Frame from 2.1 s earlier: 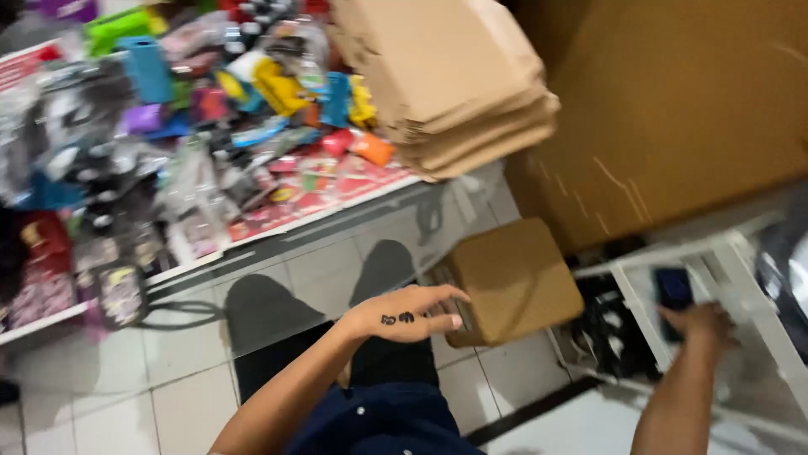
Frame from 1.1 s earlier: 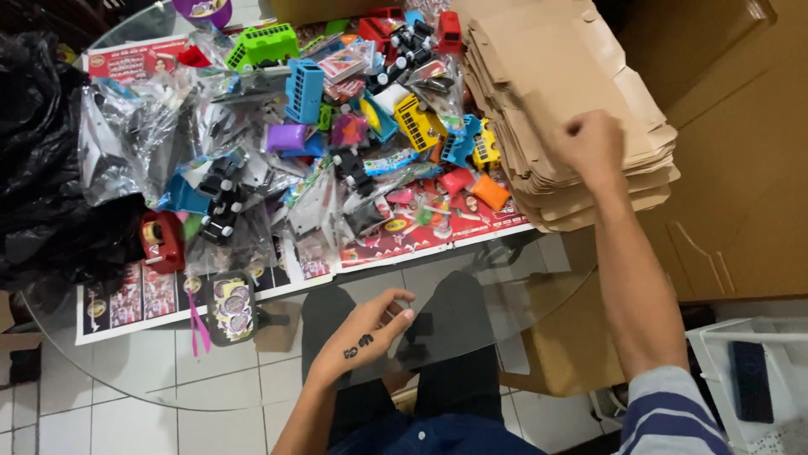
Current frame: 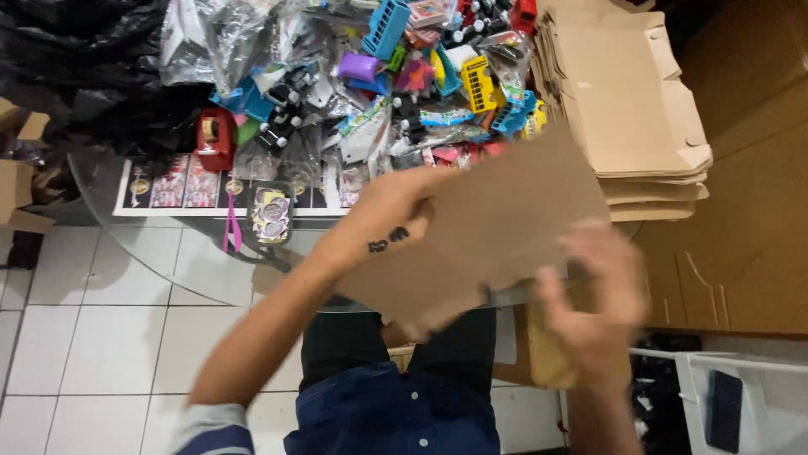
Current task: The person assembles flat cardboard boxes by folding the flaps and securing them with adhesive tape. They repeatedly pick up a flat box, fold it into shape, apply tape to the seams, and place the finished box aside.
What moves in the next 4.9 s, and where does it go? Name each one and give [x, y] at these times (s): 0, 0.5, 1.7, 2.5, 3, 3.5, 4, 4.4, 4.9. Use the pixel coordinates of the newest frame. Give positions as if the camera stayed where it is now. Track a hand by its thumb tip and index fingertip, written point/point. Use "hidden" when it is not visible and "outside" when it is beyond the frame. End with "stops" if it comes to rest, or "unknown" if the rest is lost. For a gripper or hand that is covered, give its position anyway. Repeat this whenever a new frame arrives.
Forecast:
flat brown cardboard box blank: [473, 230] [413, 215] [411, 271] [412, 221] [405, 216] [408, 160] [449, 202] [450, 228] [446, 237]
left hand: [439, 192]/[468, 178] [519, 234]/[521, 237] [387, 176]/[390, 168] [419, 161]/[415, 119] [476, 206]/[479, 204] [489, 208]/[494, 194] [500, 209]/[489, 180] [490, 258]/[495, 225] [406, 204]/[391, 188]
right hand: [550, 265]/[564, 242] [519, 263]/[516, 253] [476, 264]/[470, 253] [487, 230]/[482, 226] [490, 231]/[482, 231] [532, 220]/[529, 216] [540, 231]/[538, 226] [513, 245]/[529, 222] [520, 246]/[512, 234]

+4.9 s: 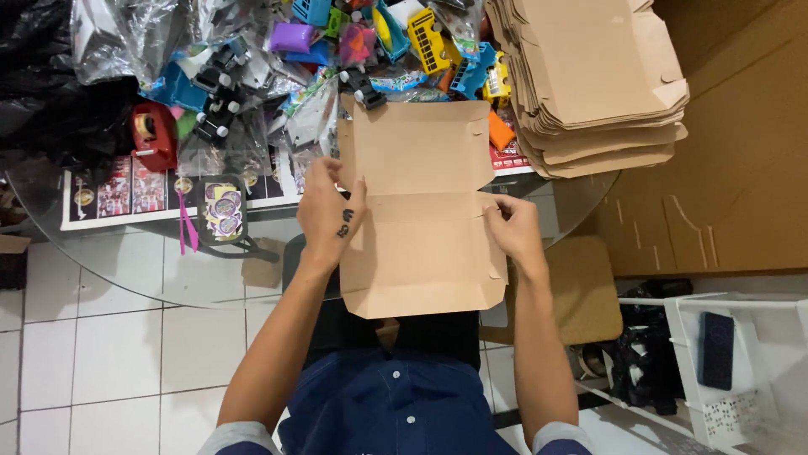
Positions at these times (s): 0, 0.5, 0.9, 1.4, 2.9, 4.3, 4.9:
flat brown cardboard box blank: [420, 209] [428, 199] [441, 222] [475, 208] [415, 228] [401, 222] [401, 222]
left hand: [357, 182]/[338, 166] [346, 173]/[345, 173] [363, 176]/[320, 143] [445, 248]/[459, 190] [118, 148]/[130, 152] [128, 165]/[148, 168] [130, 163]/[153, 166]
right hand: [488, 211]/[479, 199] [509, 191]/[501, 182] [514, 205]/[510, 185] [470, 191]/[455, 162] [379, 196]/[379, 187] [157, 144]/[177, 147] [149, 147]/[179, 143]

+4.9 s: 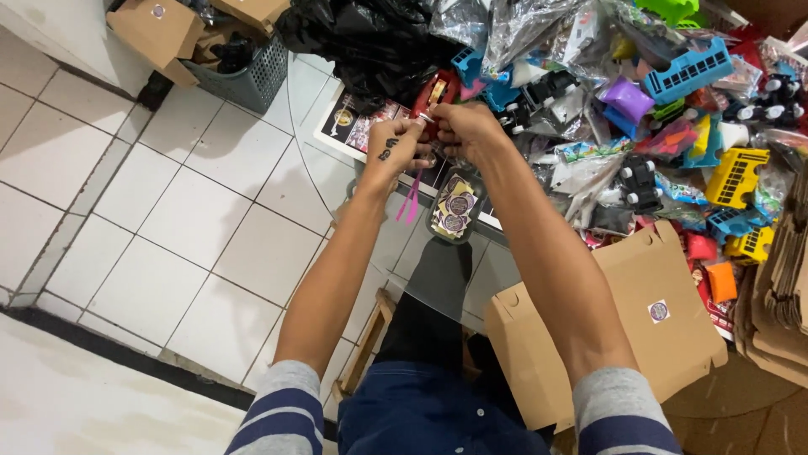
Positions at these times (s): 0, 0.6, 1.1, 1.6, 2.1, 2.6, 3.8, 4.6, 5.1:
flat brown cardboard box blank: [619, 322] [619, 322] [619, 322] [619, 322] [619, 322] [619, 322] [619, 322] [619, 322] [601, 340]
left hand: [419, 121]/[421, 128] [424, 118]/[427, 125] [427, 118]/[428, 123] [432, 116]/[433, 123] [430, 122]/[433, 125] [430, 124]/[434, 126] [432, 124]/[435, 129] [432, 129]/[435, 132] [550, 281]/[539, 280]
right hand: [430, 111]/[444, 116] [429, 109]/[439, 118] [428, 111]/[437, 116] [430, 111]/[435, 118] [435, 106]/[435, 114] [436, 101]/[434, 114] [428, 114]/[426, 115] [446, 113]/[452, 114] [710, 400]/[701, 376]

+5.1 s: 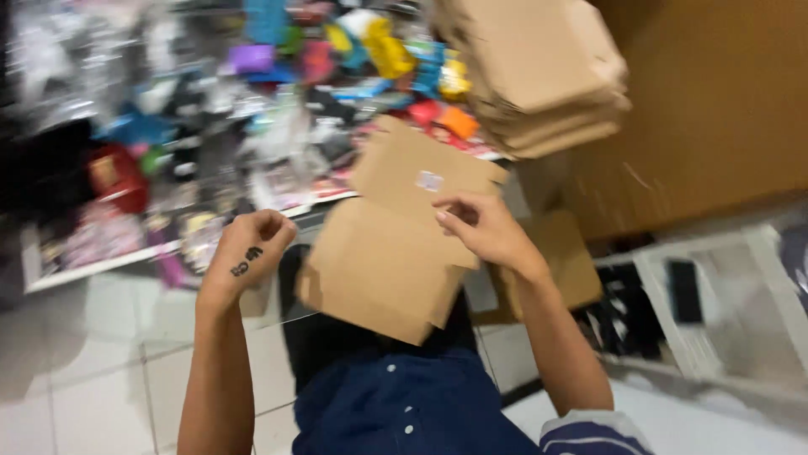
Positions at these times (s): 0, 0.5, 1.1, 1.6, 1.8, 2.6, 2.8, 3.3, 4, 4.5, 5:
flat brown cardboard box blank: [394, 230] [391, 226] [403, 228] [411, 241] [420, 249] [443, 202] [417, 185] [412, 194] [418, 190] [422, 191] [433, 194]
piece of clear tape: hidden hidden hidden hidden hidden hidden hidden [338, 233] [345, 246] [348, 250] hidden
left hand: [290, 226]/[291, 231] [352, 224]/[346, 225] [371, 218]/[368, 220] [372, 218]/[368, 227] [376, 220]/[375, 224] [367, 210]/[371, 215] [346, 203]/[348, 207] [331, 197]/[332, 202] [319, 203]/[324, 206] [327, 201]/[333, 203] [355, 211]/[358, 217]
right hand: [442, 214]/[432, 202] [490, 251]/[491, 245] [480, 238]/[487, 230] [487, 254]/[494, 231] [492, 259]/[492, 233] [510, 190]/[510, 162] [481, 160]/[481, 128] [470, 177]/[468, 142] [490, 185]/[487, 152] [498, 188]/[492, 153] [509, 170]/[501, 141]

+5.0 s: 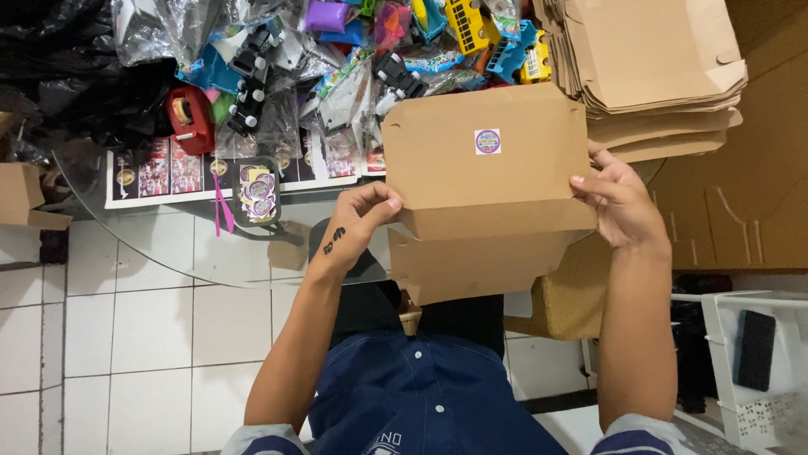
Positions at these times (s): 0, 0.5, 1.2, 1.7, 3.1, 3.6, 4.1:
flat brown cardboard box blank: [486, 192] [488, 191] [477, 176] [484, 216] [479, 222] stops
piece of clear tape: hidden hidden hidden hidden [550, 221] [542, 219] [569, 225]
left hand: [401, 198]/[403, 205] [402, 189]/[405, 201] [372, 167]/[379, 169] [367, 161]/[371, 162] [543, 223]/[544, 225] [541, 224]/[542, 222] [527, 228]/[531, 217]
right hand: [576, 181]/[575, 146] [577, 175]/[578, 136] [589, 175]/[579, 133] [557, 220]/[559, 179] [561, 220]/[557, 214] [548, 217]/[543, 217] [583, 216]/[578, 219]

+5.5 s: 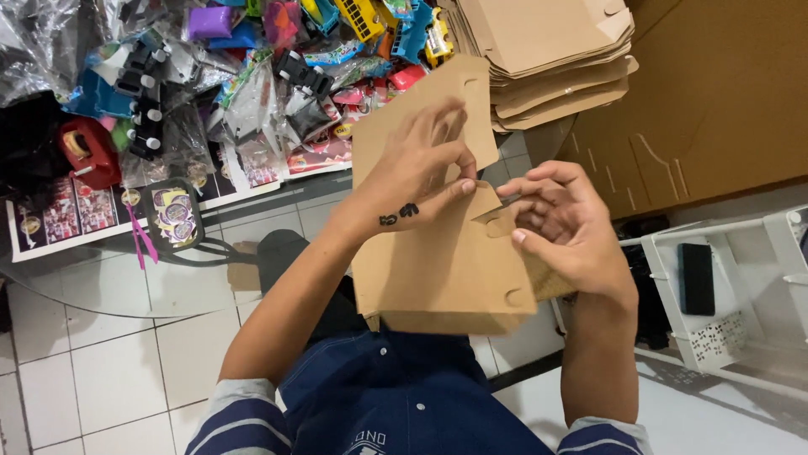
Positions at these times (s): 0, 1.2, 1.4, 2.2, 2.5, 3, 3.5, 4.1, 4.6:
flat brown cardboard box blank: [436, 209] [442, 219] [443, 226] [454, 223] [454, 222] [436, 207] [442, 207] stops
left hand: [475, 185]/[466, 180] [480, 216]/[483, 223] [480, 218]/[473, 224] [479, 204]/[481, 212] [485, 194]/[479, 198] [486, 187]/[487, 170] [500, 176]/[492, 172] [478, 181]/[474, 187] [485, 187]/[478, 196]
right hand: [515, 237]/[534, 175] [517, 239]/[528, 201] [519, 239]/[528, 206] [515, 209]/[504, 196] [515, 204]/[504, 187] [498, 200]/[513, 166] [492, 200]/[500, 175] [498, 200]/[527, 147] [493, 196]/[518, 152]

